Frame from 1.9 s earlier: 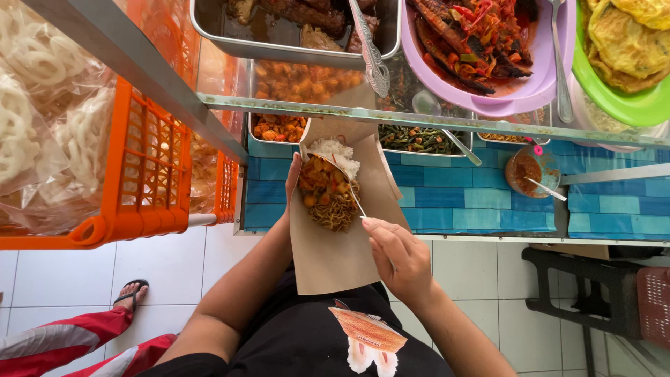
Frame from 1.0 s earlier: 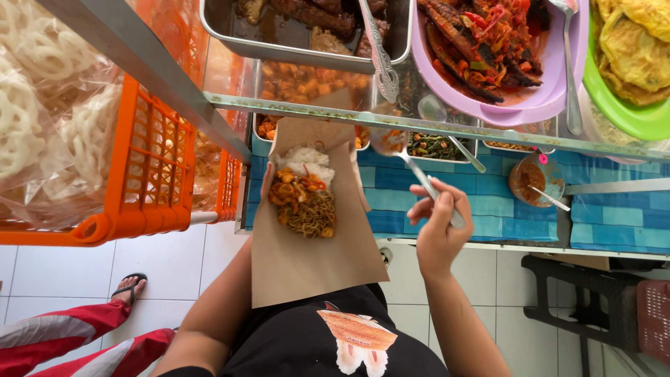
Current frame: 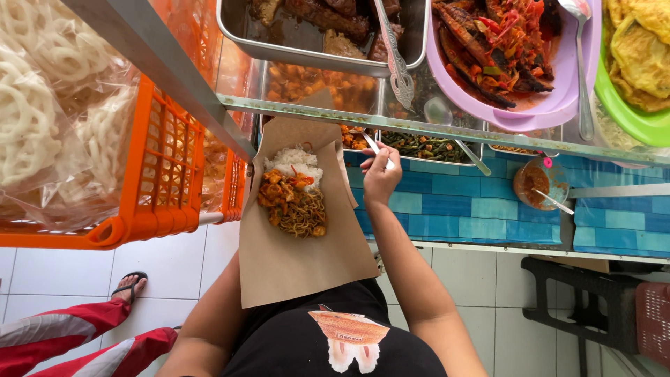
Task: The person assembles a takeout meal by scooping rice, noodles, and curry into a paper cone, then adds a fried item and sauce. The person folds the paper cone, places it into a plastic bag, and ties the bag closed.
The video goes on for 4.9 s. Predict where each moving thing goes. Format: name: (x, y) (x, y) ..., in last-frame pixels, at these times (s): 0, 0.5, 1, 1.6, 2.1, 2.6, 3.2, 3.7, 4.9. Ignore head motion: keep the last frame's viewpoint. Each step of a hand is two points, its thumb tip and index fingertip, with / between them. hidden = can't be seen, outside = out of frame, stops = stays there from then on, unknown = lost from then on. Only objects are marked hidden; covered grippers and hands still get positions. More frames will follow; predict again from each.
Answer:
brown paper cone with rice, noodles and curry: hidden hidden hidden hidden (326, 193) (321, 190) (308, 192) (307, 196) (458, 283)
large metal serving spoon: (371, 141) (384, 143) (419, 162) (369, 193) (361, 206) (354, 236) (415, 179) (382, 137) (420, 186)
right hand: (385, 148)/(375, 142) (409, 160)/(398, 153) (450, 185)/(436, 175) (389, 239)/(384, 229) (376, 253)/(375, 242) (376, 271)/(374, 260) (446, 209)/(431, 199) (379, 146)/(377, 140) (499, 264)/(496, 259)

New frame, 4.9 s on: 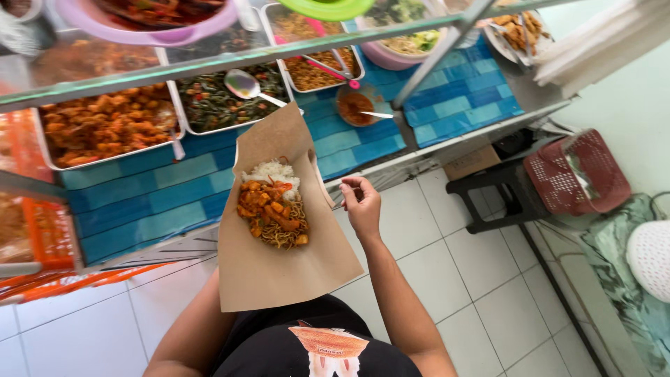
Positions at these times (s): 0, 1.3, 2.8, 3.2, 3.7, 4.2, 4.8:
brown paper cone with rice, noodles and curry: (276, 212) (467, 128) (527, 89) (536, 86) (541, 85) (539, 86) (526, 92)
metal tongs: (516, 42) (516, 42) (516, 42) (516, 42) (538, 53) (556, 43) (588, 74)
flat golden fried fritter: hidden hidden (531, 14) (531, 14) (531, 14) (531, 14) (548, 47)
left hand: (234, 184)/(276, 175) (452, 93)/(474, 102) (515, 75)/(527, 71) (522, 74)/(535, 70) (527, 67)/(541, 64) (526, 72)/(534, 70) (509, 74)/(524, 73)
right hand: (344, 185)/(342, 182) (520, 85)/(521, 83) (567, 63)/(573, 48) (563, 59)/(567, 50) (556, 62)/(561, 49) (568, 51)/(567, 44) (601, 92)/(586, 88)

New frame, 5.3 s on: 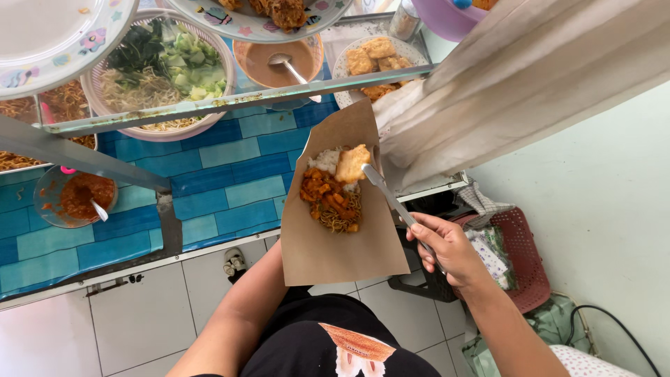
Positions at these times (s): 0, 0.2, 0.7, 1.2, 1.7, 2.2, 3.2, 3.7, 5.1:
brown paper cone with rice, noodles and curry: (336, 197) (338, 199) (334, 197) (322, 197) (286, 225) (216, 274) outside outside outside
metal tongs: (401, 213) (397, 205) (393, 235) (394, 246) (389, 97) (378, 92) (356, 116) stops
flat golden fried fritter: (353, 163) (347, 148) (345, 179) (338, 189) (307, 212) (243, 247) outside outside outside
small metal spoon: (97, 208) (97, 208) (97, 208) (97, 208) (97, 208) (97, 208) (98, 214) (92, 197) (134, 207)
left hand: (312, 171)/(344, 170) (311, 174)/(345, 172) (306, 176)/(341, 173) (289, 181)/(328, 171) (242, 204)/(277, 189) (160, 259)/(197, 237) outside outside outside
right hand: (415, 226)/(402, 215) (412, 225)/(397, 213) (405, 251)/(393, 241) (412, 272)/(406, 253) (381, 122)/(399, 117) (362, 115)/(389, 94) (98, 222)/(113, 211) (92, 196)/(96, 188) (153, 216)/(148, 210)

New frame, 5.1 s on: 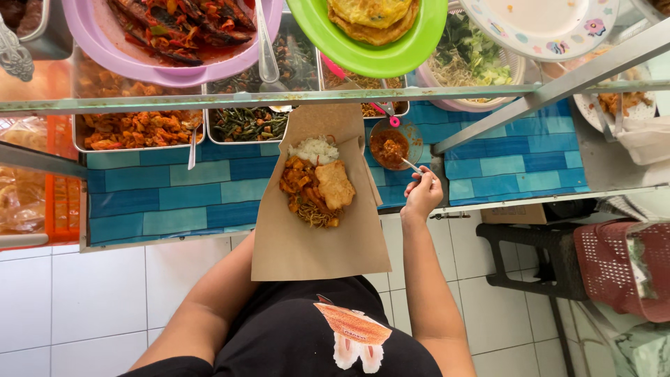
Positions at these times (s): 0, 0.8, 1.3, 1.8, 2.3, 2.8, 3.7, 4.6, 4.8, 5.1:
brown paper cone with rice, noodles and curry: (318, 194) (335, 198) (335, 199) (341, 199) (340, 201) (340, 210) (371, 208) (376, 203) (374, 202) (365, 202)
flat golden fried fritter: (334, 185) (350, 190) (349, 190) (355, 193) (356, 196) (355, 203) (386, 202) (392, 196) (390, 197) (383, 195)
small metal spoon: (408, 163) (407, 164) (405, 166) (416, 160) (414, 159) (404, 163) (466, 161) (380, 221) (379, 223) (394, 209)
left hand: (285, 158)/(327, 160) (299, 170)/(340, 170) (298, 174)/(338, 172) (304, 173)/(345, 172) (304, 176)/(344, 173) (302, 187)/(342, 180) (335, 176)/(376, 172) (342, 166)/(378, 161) (340, 167)/(376, 160) (331, 167)/(368, 163)
right hand: (428, 172)/(420, 167) (429, 167)/(419, 165) (425, 167)/(415, 167) (441, 161)/(432, 160) (433, 160)/(424, 157) (424, 161)/(415, 160) (501, 162)/(488, 161) (401, 235)/(397, 229) (397, 239)/(395, 234) (425, 214)/(416, 208)

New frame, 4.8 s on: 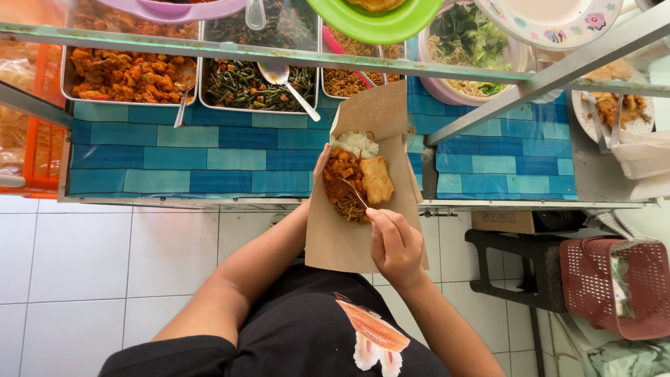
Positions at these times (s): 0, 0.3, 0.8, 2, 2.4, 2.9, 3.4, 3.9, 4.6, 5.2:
brown paper cone with rice, noodles and curry: (360, 183) (351, 182) (328, 185) (317, 184) (314, 185) (322, 186) (336, 186) (344, 185) (344, 184) (336, 181)
flat golden fried fritter: (376, 180) (370, 177) (346, 183) (333, 183) (330, 184) (339, 184) (353, 184) (362, 179) (363, 179) (352, 179)
small metal spoon: (357, 195) (376, 186) (412, 137) (397, 150) (401, 149) (413, 150) (414, 155) (357, 183) (371, 178) (423, 138)
left hand: (329, 144)/(366, 141) (321, 143)/(358, 143) (295, 147)/(336, 150) (285, 160)/(321, 162) (281, 163)/(317, 164) (289, 160)/(327, 164) (303, 149)/(345, 150) (315, 146)/(352, 145) (313, 145)/(351, 147) (302, 145)/(343, 146)
right hand: (373, 214)/(372, 208) (406, 194)/(398, 187) (428, 139)/(424, 135) (414, 150)/(406, 149) (422, 151)/(414, 150) (435, 155)/(427, 152) (452, 158)/(441, 157) (381, 182)/(373, 180) (399, 173)/(388, 174) (454, 145)/(445, 144)

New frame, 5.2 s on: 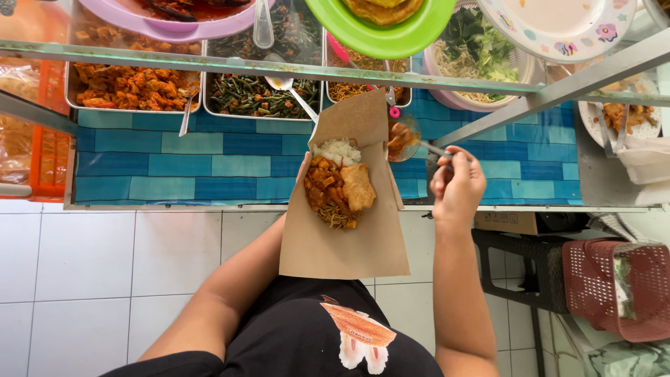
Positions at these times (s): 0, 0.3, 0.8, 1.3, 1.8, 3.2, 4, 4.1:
brown paper cone with rice, noodles and curry: (341, 188) (328, 189) (344, 192) (408, 214) (485, 302) (513, 355) (551, 334) (567, 326)
flat golden fried fritter: (357, 186) (345, 187) (360, 191) (428, 215) (509, 299) (542, 350) (575, 321) (590, 330)
small metal spoon: (429, 147) (405, 144) (408, 153) stops
left hand: (307, 153)/(348, 153) (294, 155)/(332, 155) (310, 152)/(356, 159) (374, 165)/(414, 168) (432, 305)/(443, 230) (454, 346)/(488, 305) (493, 312)/(520, 274) (510, 309)/(533, 273)
right hand: (460, 154)/(451, 153) (419, 146)/(416, 142) (421, 171)/(434, 163) (381, 248)/(408, 216) (488, 339)/(487, 293) outside/(597, 373) outside/(557, 320) outside/(572, 335)

